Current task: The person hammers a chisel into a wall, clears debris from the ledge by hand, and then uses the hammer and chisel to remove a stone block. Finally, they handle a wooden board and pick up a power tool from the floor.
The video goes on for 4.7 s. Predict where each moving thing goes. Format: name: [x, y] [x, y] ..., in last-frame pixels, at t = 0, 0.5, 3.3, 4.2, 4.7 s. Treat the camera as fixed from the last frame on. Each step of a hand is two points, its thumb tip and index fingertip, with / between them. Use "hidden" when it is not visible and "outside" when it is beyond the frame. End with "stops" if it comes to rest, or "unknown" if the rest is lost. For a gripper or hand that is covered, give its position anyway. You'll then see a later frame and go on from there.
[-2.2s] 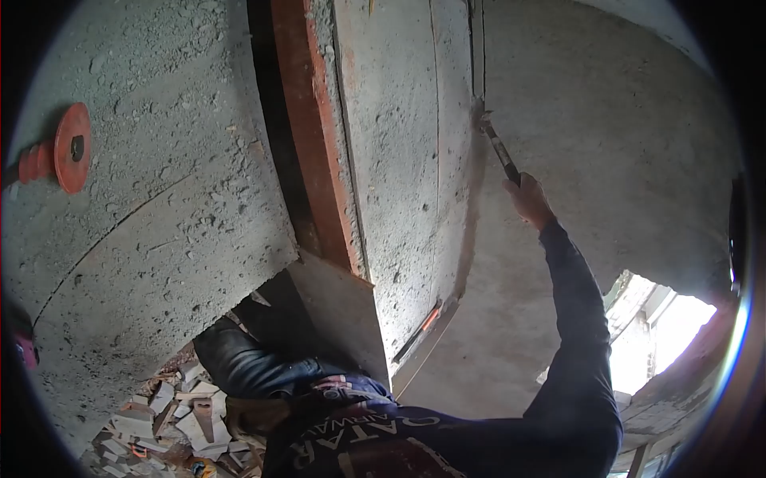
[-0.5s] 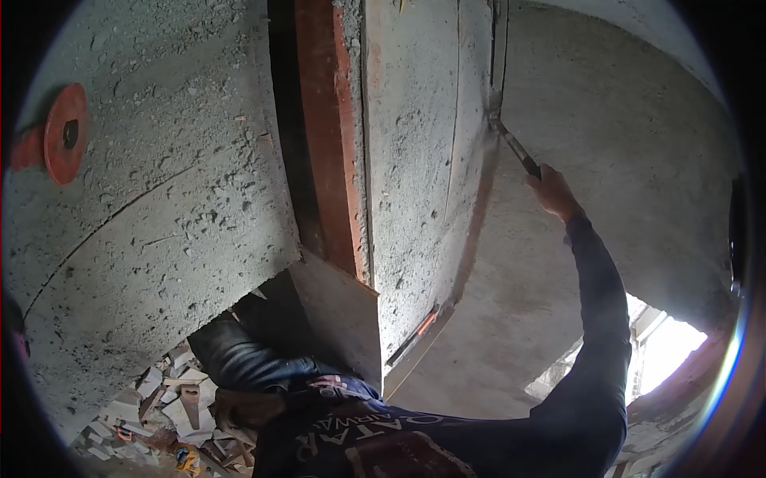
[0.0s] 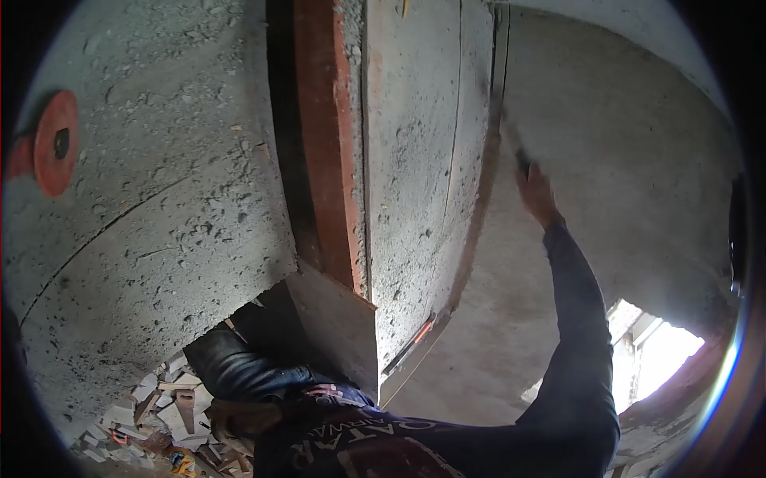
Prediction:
claw hammer with black grip: hidden [583, 120] [465, 223] [453, 242] [450, 255]

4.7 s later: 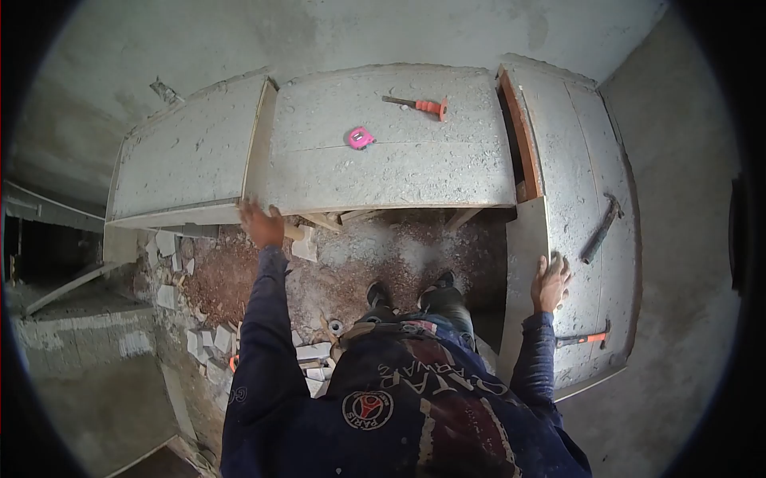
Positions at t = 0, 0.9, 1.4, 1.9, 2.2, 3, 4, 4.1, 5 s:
left hand: [272, 209]/[251, 195] [258, 216]/[242, 197] [261, 216]/[242, 196] [259, 220]/[241, 196] [246, 211]/[207, 209] [255, 203]/[235, 218] [250, 204]/[236, 214] [250, 205]/[237, 217] [253, 213]/[236, 220]

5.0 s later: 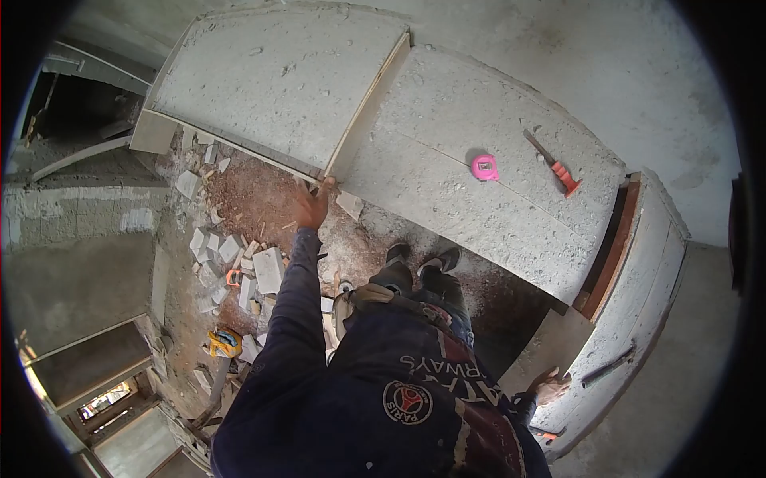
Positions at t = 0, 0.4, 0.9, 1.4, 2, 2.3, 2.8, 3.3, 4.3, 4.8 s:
claw hammer with black grip: [610, 364] [610, 364] [610, 364] [610, 364] [610, 364] [610, 364] [610, 364] [610, 364] [678, 311] [684, 282]
left hand: [329, 182]/[304, 177] [336, 185]/[308, 176] [338, 172]/[316, 183] [336, 169]/[314, 175] [334, 168]/[307, 175] [335, 168]/[308, 173] [335, 168]/[310, 177] [406, 215]/[400, 227] [660, 51]/[644, 3] [529, 216]/[528, 201]
right hand: [558, 367]/[568, 373] [557, 367]/[571, 373] [559, 368]/[573, 371] [557, 369]/[571, 373] [554, 371]/[568, 375] [557, 370]/[570, 374] [552, 371]/[566, 370] [563, 369]/[566, 373] [667, 330]/[669, 335] [678, 307]/[684, 302]

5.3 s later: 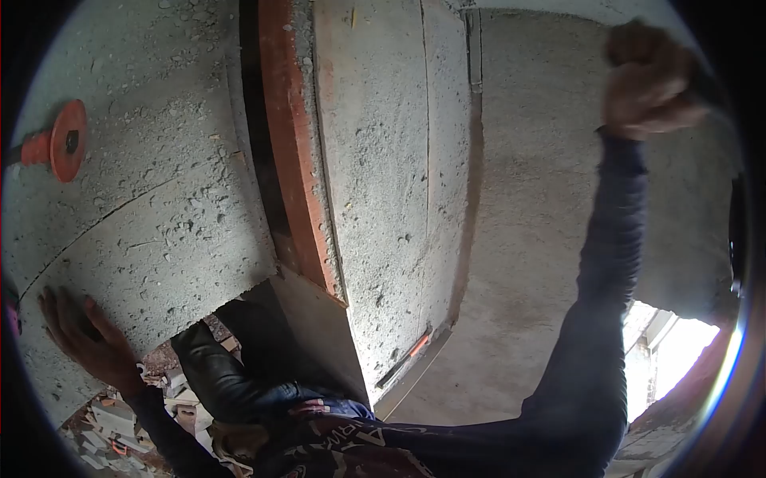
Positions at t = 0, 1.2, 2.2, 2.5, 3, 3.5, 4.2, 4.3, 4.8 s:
claw hammer with black grip: hidden [496, 120] [658, 22] [524, 92] [502, 158] [500, 165] [511, 113] [617, 24] [584, 51]
right hand: [562, 84]/[567, 60] [508, 152]/[518, 138] [580, 34]/[585, 31] [528, 140]/[544, 141] [511, 186]/[525, 178] [514, 183]/[525, 195] [524, 145]/[536, 156] [563, 41]/[561, 46] [571, 77]/[568, 93]

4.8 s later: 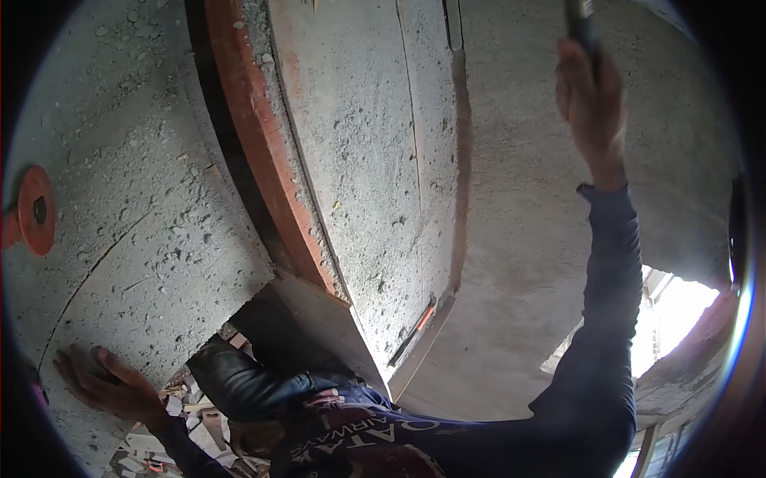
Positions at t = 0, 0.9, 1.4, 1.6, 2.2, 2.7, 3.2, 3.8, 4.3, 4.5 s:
claw hammer with black grip: [580, 17] [490, 161] [489, 177] [538, 67] [528, 67] [464, 245] [438, 254] [430, 256] [420, 249] [425, 250]
left hand: [93, 349]/[69, 344] [92, 352]/[66, 348] [95, 353]/[68, 352] [96, 349]/[70, 349] [98, 351]/[72, 348] [102, 364]/[73, 361] [106, 376]/[96, 381] [440, 63]/[452, 32] [455, 92]/[460, 70] [461, 178]/[464, 159]
right hand: [570, 47]/[564, 61] [498, 177]/[511, 181] [496, 200]/[509, 196] [536, 111]/[540, 109] [520, 117]/[527, 118] [466, 278]/[475, 278] [425, 286]/[426, 290] [422, 294]/[429, 287] [417, 285]/[424, 280] [421, 285]/[427, 284]

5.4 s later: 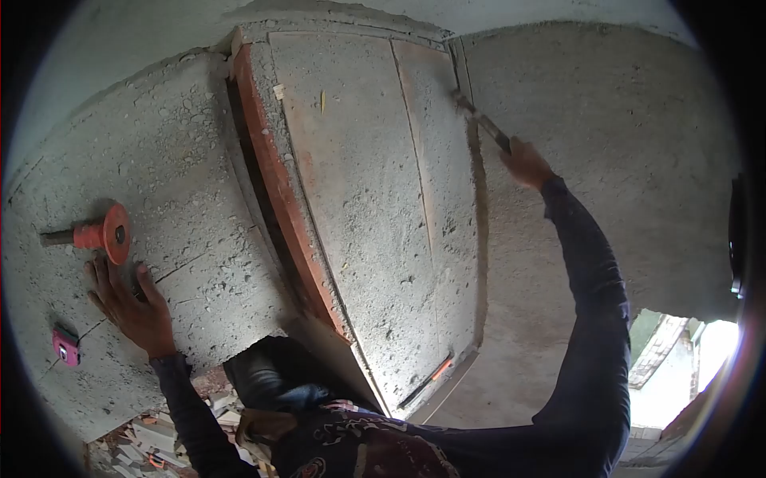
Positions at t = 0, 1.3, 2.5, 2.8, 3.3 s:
claw hammer with black grip: [488, 127] [517, 48] [502, 107] [530, 49] [507, 50]
right hand: [502, 140]/[510, 131] [496, 105]/[513, 112] [497, 137]/[508, 131] [514, 107]/[528, 111] [492, 96]/[505, 99]

